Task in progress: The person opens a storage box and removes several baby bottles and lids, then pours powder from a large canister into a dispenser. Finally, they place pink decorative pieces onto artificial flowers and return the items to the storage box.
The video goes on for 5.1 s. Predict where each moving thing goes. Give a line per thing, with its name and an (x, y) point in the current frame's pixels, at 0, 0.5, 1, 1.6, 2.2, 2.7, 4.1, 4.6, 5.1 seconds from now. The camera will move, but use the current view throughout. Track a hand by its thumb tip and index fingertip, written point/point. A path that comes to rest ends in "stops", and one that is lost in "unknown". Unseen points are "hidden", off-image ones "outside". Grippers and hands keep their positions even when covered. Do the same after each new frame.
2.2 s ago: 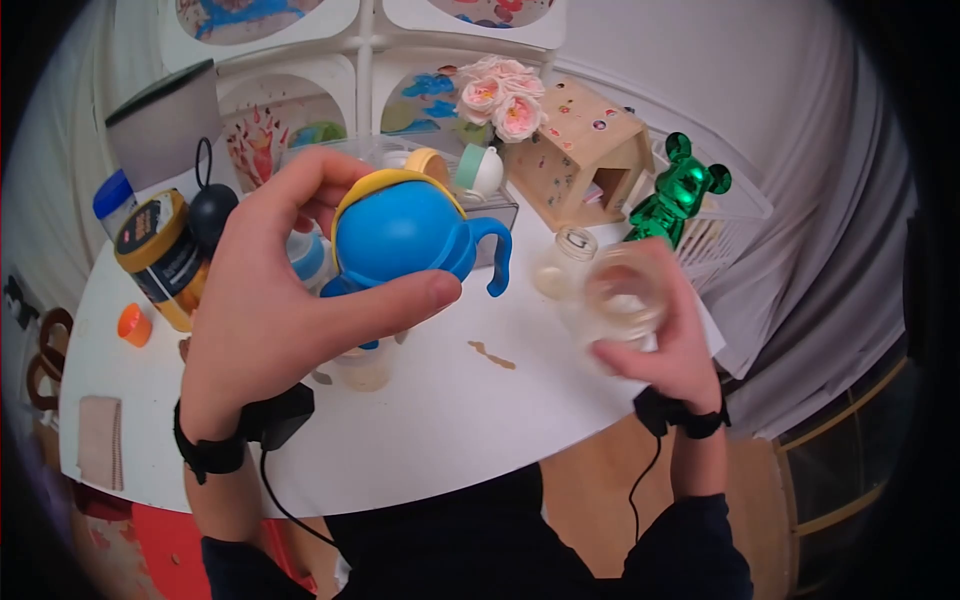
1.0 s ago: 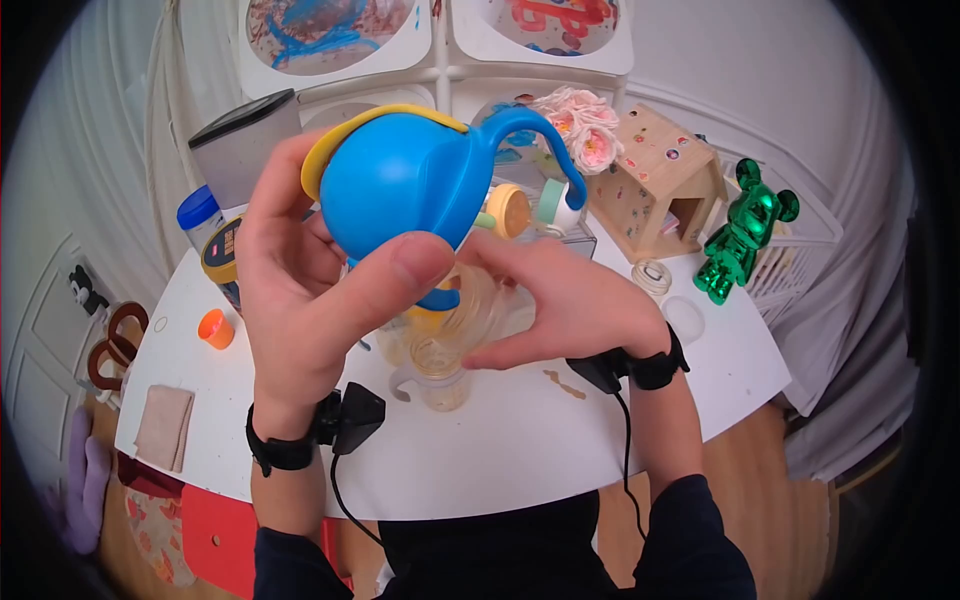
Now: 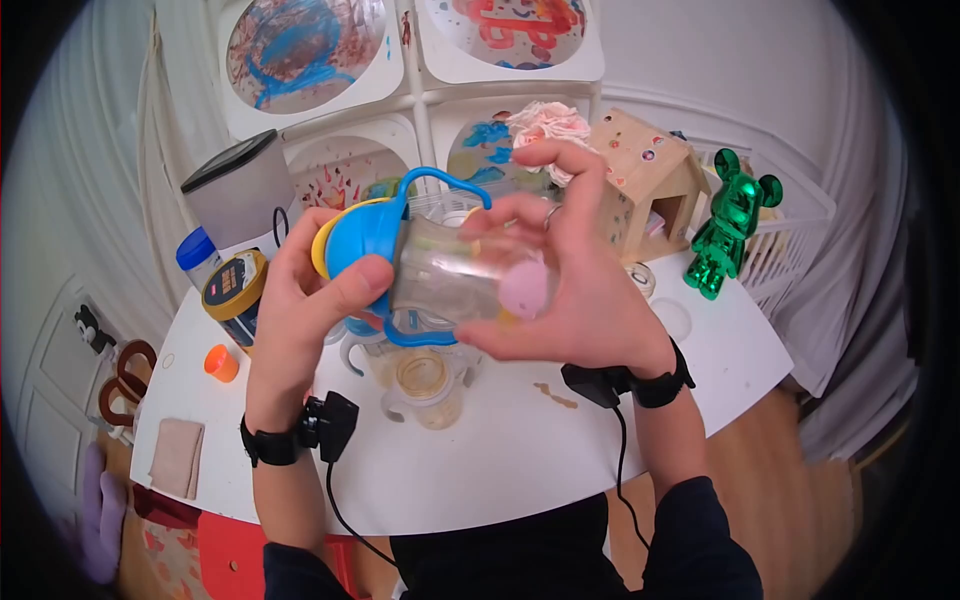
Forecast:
blue and yellow sippy cup lid with handles: (363, 247) (366, 276) (348, 255) (338, 258) (341, 265) (339, 269) (312, 289) (297, 283) (361, 292)
amber baby bottle with pink print: (474, 277) (474, 274) (456, 255) (450, 267) (445, 270) (422, 287) (524, 342) (497, 352) (497, 352)
frosted plastic sippy cup body: (669, 318) (669, 318) (669, 318) (669, 318) (669, 318) (669, 318) (669, 318) (669, 318) (642, 334)
left hand: (383, 258)/(364, 223) (418, 351)/(380, 206) (397, 327)/(351, 183) (385, 335)/(347, 187) (380, 336)/(353, 199) (382, 337)/(358, 210) (320, 348)/(314, 215) (312, 342)/(303, 213) (390, 351)/(364, 227)
right hand: (464, 333)/(521, 163) (500, 208)/(533, 178) (482, 220)/(514, 197) (517, 189)/(494, 227) (504, 201)/(492, 228) (479, 214)/(483, 270) (524, 372)/(545, 329) (620, 360)/(646, 319) (623, 367)/(643, 312)

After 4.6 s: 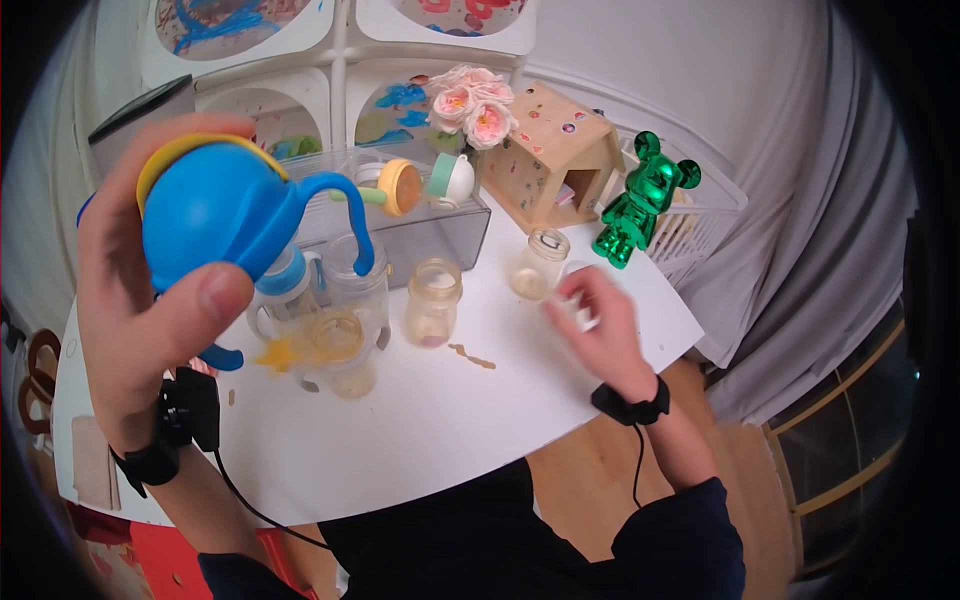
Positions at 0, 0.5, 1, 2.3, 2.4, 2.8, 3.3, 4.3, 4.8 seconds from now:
blue and yellow sippy cup lid with handles: (218, 213) (310, 213) (345, 245) (351, 249) (347, 250) (349, 243) (344, 232) (174, 332) (211, 331)
frosted plastic sippy cup body: (573, 294) (577, 288) (404, 370) (493, 293) (485, 295) (473, 281) (462, 270) (203, 372) (242, 370)
left hand: (238, 283)/(229, 133) (332, 293)/(300, 151) (392, 329)/(336, 157) (389, 389)/(363, 140) (384, 347)/(356, 162) (344, 323)/(352, 186) (347, 258)/(343, 205) (195, 367)/(163, 298) (229, 359)/(201, 310)
right hand: (541, 319)/(565, 280) (544, 325)/(562, 273) (406, 421)/(407, 333) (447, 303)/(501, 203) (445, 304)/(494, 211) (527, 237)/(497, 217) (507, 251)/(511, 210) (577, 191)/(567, 190) (536, 199)/(542, 198)

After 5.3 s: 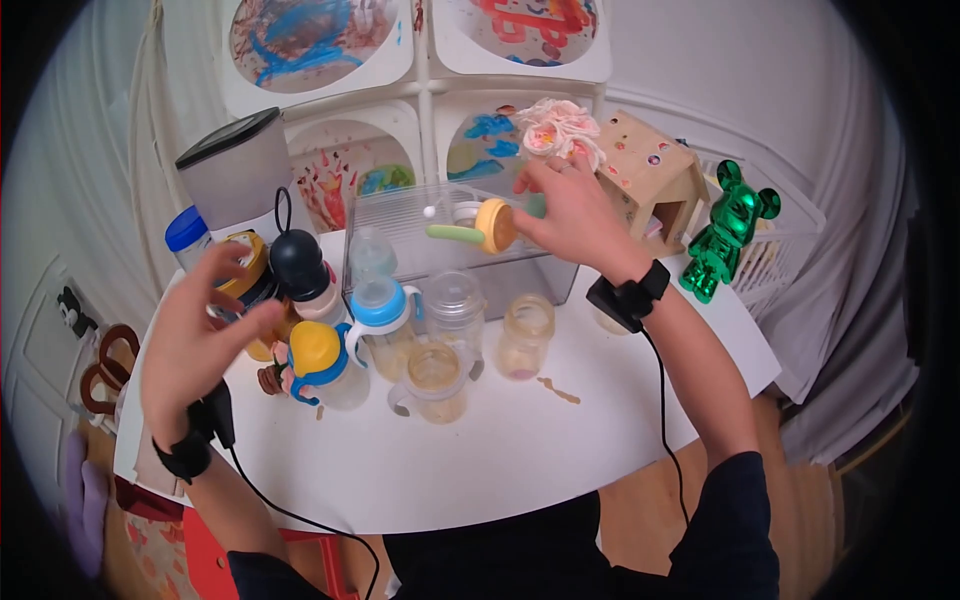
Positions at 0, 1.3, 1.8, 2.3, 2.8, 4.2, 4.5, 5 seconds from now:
yellow nipple lid with green handles and straw: (497, 225) (508, 152) (484, 148) (586, 135) (651, 138) (709, 196) (586, 320) (579, 282)
tall clear printed baby bottle: (453, 310) (453, 310) (453, 310) (465, 303) (449, 256) (533, 391) (481, 331) (515, 383)
left hand: (274, 314)/(249, 256) (341, 287)/(322, 262) (420, 331)/(395, 286) (472, 328)/(429, 283) (479, 317)/(427, 199) (578, 430)/(580, 292) (510, 395)/(483, 258) (570, 431)/(475, 196)
right hand: (518, 213)/(525, 188) (494, 184)/(513, 120) (440, 200)/(494, 86) (555, 171)/(592, 75) (645, 155)/(669, 71) (705, 340)/(701, 105) (599, 401)/(570, 239) (529, 334)/(557, 225)

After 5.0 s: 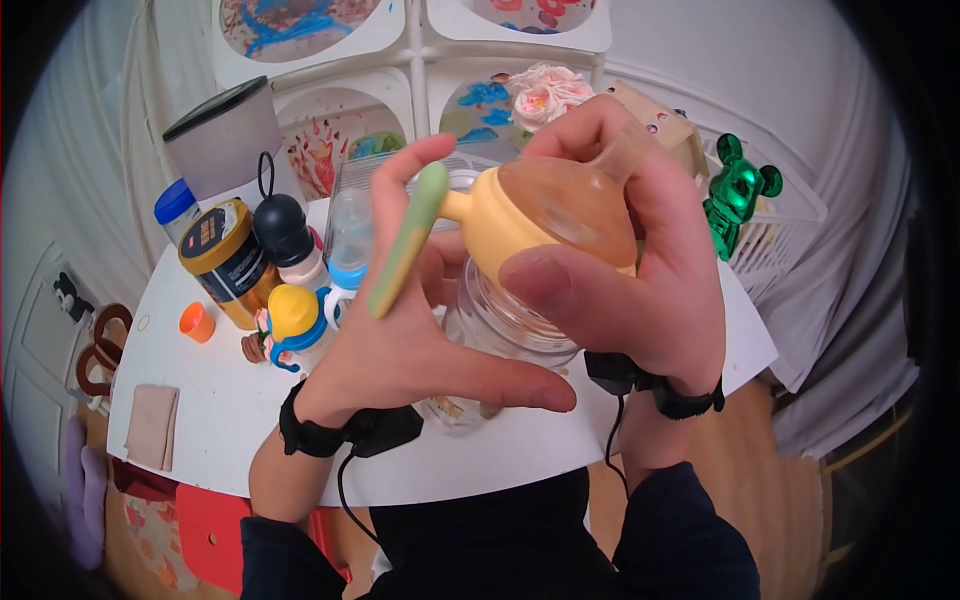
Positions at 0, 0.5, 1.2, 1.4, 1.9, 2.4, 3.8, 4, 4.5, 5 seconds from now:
yellow nipple lid with green handles and straw: (550, 225) (530, 211) (523, 371) (525, 318) (536, 292) (543, 300) (560, 319) (548, 309) (539, 349) (574, 365)
tall clear printed baby bottle: (487, 345) (464, 338) (412, 413) (410, 357) (425, 315) (417, 325) (418, 366) (416, 346) (419, 347) (392, 334)
left hand: (547, 401)/(449, 145) (510, 317)/(456, 177) (371, 463)/(370, 384) (387, 410)/(370, 329) (410, 372)/(382, 288) (374, 362)/(345, 270) (408, 438)/(332, 322) (391, 412)/(332, 298) (325, 302)/(359, 308) (275, 280)/(330, 299)
right hand: (493, 283)/(533, 172) (508, 326)/(482, 170) (505, 437)/(503, 340) (518, 357)/(511, 288) (517, 296)/(534, 275) (517, 346)/(524, 256) (532, 350)/(515, 264) (520, 343)/(501, 259) (493, 400)/(498, 286) (524, 425)/(529, 298)

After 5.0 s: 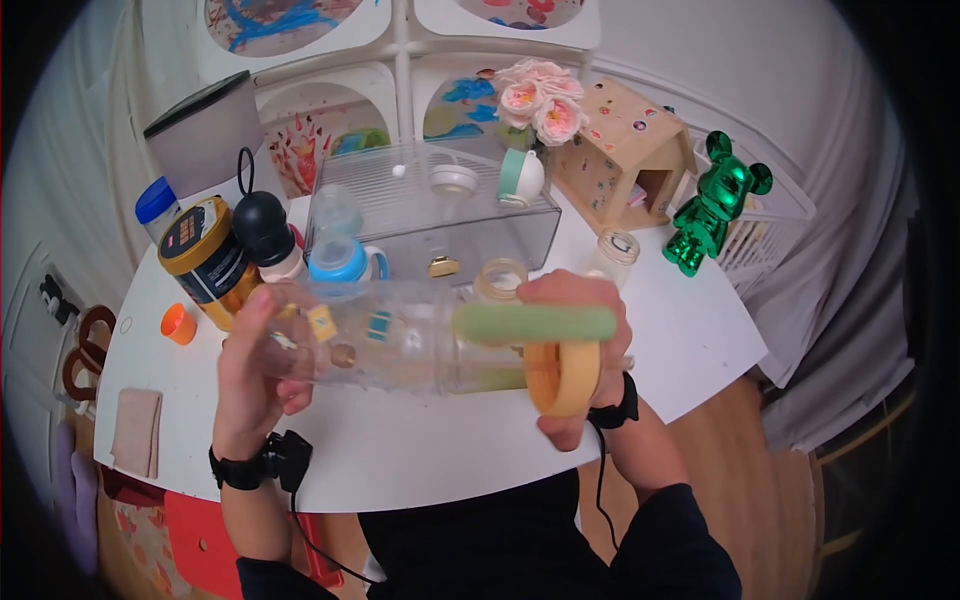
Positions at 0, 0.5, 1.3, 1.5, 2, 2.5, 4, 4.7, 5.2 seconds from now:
yellow nipple lid with green handles and straw: (566, 367) (571, 320) (471, 232) (429, 229) (407, 226) (438, 206) (461, 213) (475, 181) (460, 312)
tall clear printed baby bottle: (375, 336) (393, 411) (289, 385) (292, 371) (273, 369) stops
amber baby bottle with gray handles: (387, 346) (387, 346) (387, 346) (387, 346) (387, 346) (412, 348) (448, 346) (447, 348) (425, 350)
left hand: (253, 281)/(310, 300) (396, 486)/(393, 374) (328, 431)/(274, 375) (328, 428)/(273, 413) (375, 426)/(329, 366) (398, 382)/(370, 376) (434, 381)/(404, 390) (438, 382)/(404, 396) (436, 374)/(410, 376)
right hand: (514, 430)/(518, 298) (539, 408)/(531, 240) (453, 295)/(450, 179) (412, 292)/(407, 182) (392, 290)/(392, 177) (416, 275)/(420, 162) (434, 276)/(448, 172) (435, 235)/(461, 144) (442, 354)/(460, 285)

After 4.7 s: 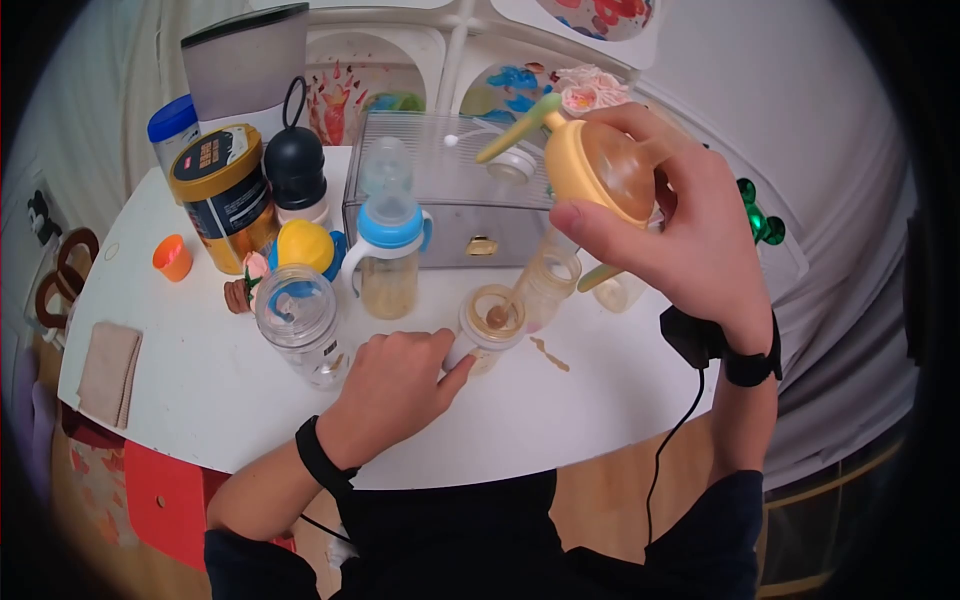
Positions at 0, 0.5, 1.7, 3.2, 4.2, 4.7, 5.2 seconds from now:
amber baby bottle with pink print: (547, 285) (547, 285) (547, 285) (547, 285) (547, 285) (545, 306) (592, 323)
yellow nipple lid with green handles and straw: (600, 175) (518, 295) (574, 258) (664, 145) (562, 263) (561, 273) (654, 274)
amber baby bottle with gray handles: (487, 328) (468, 328) (471, 300) (445, 293) stops
left hand: (470, 362)/(431, 372) (473, 353)/(446, 352) (465, 333)/(431, 338) (447, 337)/(408, 340) (458, 356)/(405, 369) (464, 383)/(408, 402) (557, 372)/(526, 319)
right hand: (559, 216)/(584, 136) (496, 334)/(516, 268) (552, 289)/(590, 243) (646, 171)/(664, 140) (552, 288)/(569, 249) (553, 311)/(560, 254) (621, 330)/(623, 232)

